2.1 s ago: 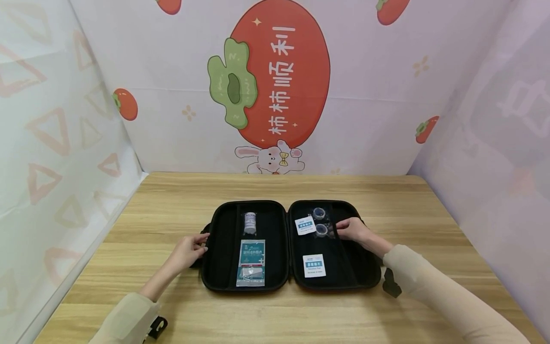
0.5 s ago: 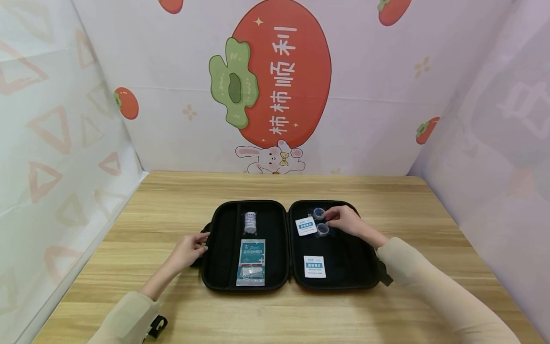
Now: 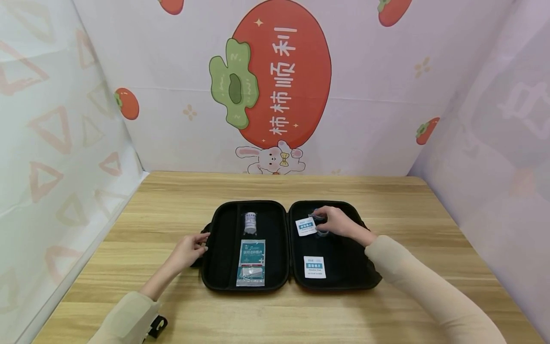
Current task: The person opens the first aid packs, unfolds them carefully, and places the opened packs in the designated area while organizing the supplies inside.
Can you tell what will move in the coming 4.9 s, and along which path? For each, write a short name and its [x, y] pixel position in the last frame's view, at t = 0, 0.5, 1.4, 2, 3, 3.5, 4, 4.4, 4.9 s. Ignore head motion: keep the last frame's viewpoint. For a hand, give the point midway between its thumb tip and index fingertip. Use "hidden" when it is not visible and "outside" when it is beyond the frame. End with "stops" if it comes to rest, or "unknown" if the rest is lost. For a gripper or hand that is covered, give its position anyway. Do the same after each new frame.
white and blue alcohol wipe packet: [306, 226] [306, 226] [307, 227] [316, 226] [345, 231] [353, 236] [350, 242] [344, 247] [340, 248]
right hand: [315, 222] [310, 226] [310, 227] [320, 226] [350, 231] [358, 236] [353, 244] [348, 247] [347, 246]

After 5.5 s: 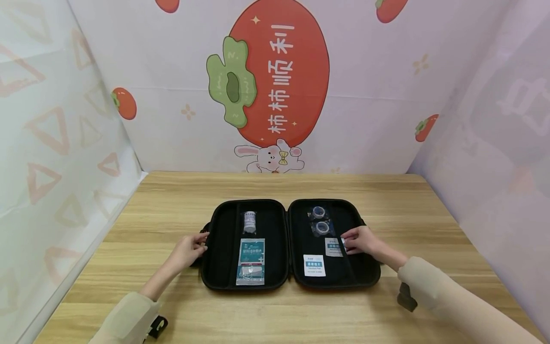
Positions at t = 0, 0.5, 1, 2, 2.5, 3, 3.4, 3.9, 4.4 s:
right hand: [344, 244] [339, 243] [337, 242] [345, 235] [338, 235] [328, 245] [319, 257] [315, 264] [315, 268]

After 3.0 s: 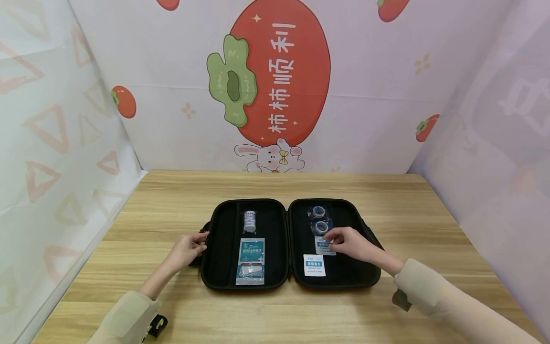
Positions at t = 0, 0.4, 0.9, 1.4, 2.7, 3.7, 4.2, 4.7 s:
white and blue alcohol wipe packet: [315, 266] [315, 266] [315, 266] [314, 266] [317, 268] [333, 255] [346, 252] [359, 251]
right hand: [328, 245] [319, 257] [315, 264] [315, 268] [318, 263] [338, 248] [352, 245] [365, 243]

